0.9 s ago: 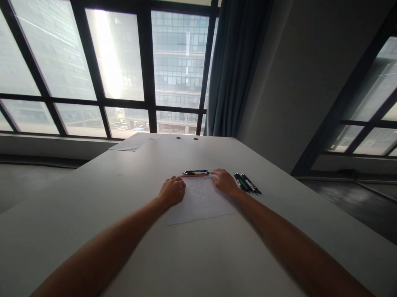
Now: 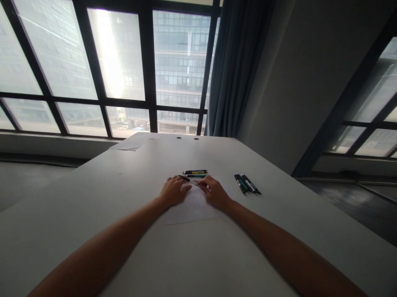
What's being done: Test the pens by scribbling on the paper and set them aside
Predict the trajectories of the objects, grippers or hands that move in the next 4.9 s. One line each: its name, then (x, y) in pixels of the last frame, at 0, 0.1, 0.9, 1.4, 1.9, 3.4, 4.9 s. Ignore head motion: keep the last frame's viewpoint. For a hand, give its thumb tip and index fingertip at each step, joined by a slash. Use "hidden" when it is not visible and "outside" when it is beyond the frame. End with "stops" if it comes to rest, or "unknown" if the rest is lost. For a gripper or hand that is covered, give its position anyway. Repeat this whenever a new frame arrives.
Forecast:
white pen with black grip: (191, 182) (190, 183) (190, 180) (193, 181) (197, 178) (198, 183) (201, 192)
left hand: (189, 187)/(189, 185) (191, 185)/(190, 184) (189, 182)/(191, 177) (190, 185)/(192, 181) (189, 185)/(188, 184) (189, 181)/(183, 187) (196, 197)/(205, 197)
right hand: (201, 185)/(198, 185) (198, 188)/(195, 187) (204, 182)/(201, 175) (205, 180)/(202, 180) (210, 175)/(211, 170) (200, 185)/(201, 184) (204, 188)/(197, 176)

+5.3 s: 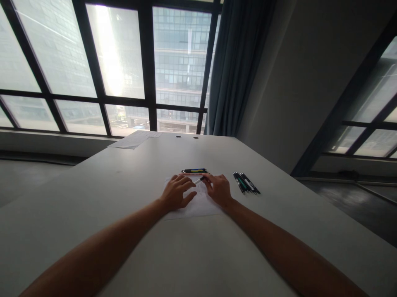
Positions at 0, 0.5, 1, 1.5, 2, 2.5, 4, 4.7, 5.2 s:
white pen with black grip: (198, 181) (188, 184) (188, 186) stops
left hand: (195, 192)/(195, 188) (191, 186)/(194, 183) (191, 188)/(189, 188) stops
right hand: (204, 180)/(201, 174) (199, 182)/(199, 186) (197, 187)/(197, 184) (197, 186)/(198, 185) (199, 186)/(198, 183) (204, 182)/(201, 180) (209, 181)/(205, 179) (214, 179)/(210, 178) (205, 184)/(202, 181)

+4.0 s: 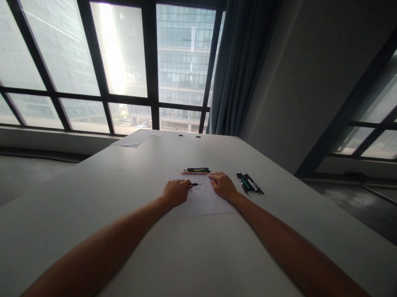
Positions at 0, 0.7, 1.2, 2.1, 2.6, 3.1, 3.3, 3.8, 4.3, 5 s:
thin pen refill: hidden hidden hidden (205, 183) (199, 186) (205, 183) (204, 183) (197, 186) (209, 180) (206, 184)
right hand: (212, 180)/(208, 178) (217, 178)/(213, 178) (208, 183)/(205, 181) (211, 183)/(211, 182) (204, 185)/(203, 186) (215, 180)/(214, 181) (216, 181)/(215, 182) (200, 187)/(198, 186) (216, 182)/(216, 183) (214, 181)/(213, 181)

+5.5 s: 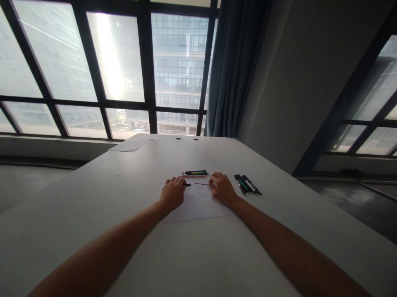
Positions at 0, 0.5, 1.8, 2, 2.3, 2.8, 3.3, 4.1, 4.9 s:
left hand: (184, 186)/(186, 185) (183, 184)/(185, 182) (187, 186)/(189, 184) (187, 186)/(190, 185) (186, 187)/(190, 185) (187, 188)/(191, 187) stops
right hand: (211, 184)/(210, 186) (213, 182)/(210, 183) (203, 181)/(203, 184) (202, 182)/(202, 185) (205, 182)/(203, 185) (200, 184)/(199, 186) (206, 179)/(205, 175) (201, 184)/(198, 184) (199, 187)/(198, 186)

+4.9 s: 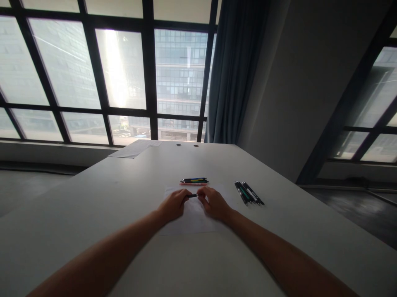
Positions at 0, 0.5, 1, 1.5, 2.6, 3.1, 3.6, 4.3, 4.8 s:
white pen with black grip: (188, 196) (188, 196) (188, 196) (188, 196) (188, 197) (195, 190) (209, 194) (206, 197) (211, 189)
right hand: (198, 196)/(197, 195) (198, 196)/(196, 194) (198, 192)/(200, 200) (197, 195)/(197, 196) (197, 195)/(197, 197) (204, 187)/(202, 184) (194, 204)/(203, 201) (192, 211)/(199, 205) (198, 195)/(205, 195)

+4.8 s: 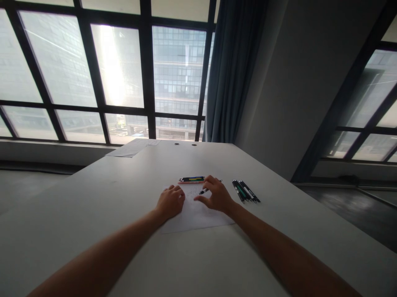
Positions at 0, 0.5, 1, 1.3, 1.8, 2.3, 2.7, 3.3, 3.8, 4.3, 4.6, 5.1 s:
white pen with black grip: (210, 187) (212, 187) (218, 190) (217, 190) (201, 188) (199, 192) (240, 174) (253, 189) stops
pink pen: (192, 183) (192, 183) (192, 183) (192, 183) (192, 183) (192, 183) (192, 183) (192, 183) (190, 183) (192, 186) (192, 191) (193, 192)
left hand: (183, 196)/(185, 198) (184, 196)/(185, 199) (183, 196)/(185, 199) (183, 196)/(185, 198) (194, 202)/(198, 191) (192, 204)/(201, 203) (184, 199)/(193, 198) (181, 197)/(188, 197) (182, 197)/(186, 199) (182, 198)/(186, 200) (189, 196)/(188, 188) (188, 192)/(186, 192)
right hand: (197, 194)/(203, 193) (198, 190)/(203, 192) (206, 201)/(210, 200) (206, 201)/(210, 201) (208, 184)/(203, 177) (199, 186)/(197, 182) (236, 174)/(237, 168) (249, 179)/(245, 179) (199, 183)/(198, 184) (203, 186)/(201, 187) (203, 190)/(201, 191) (200, 191)/(197, 191)

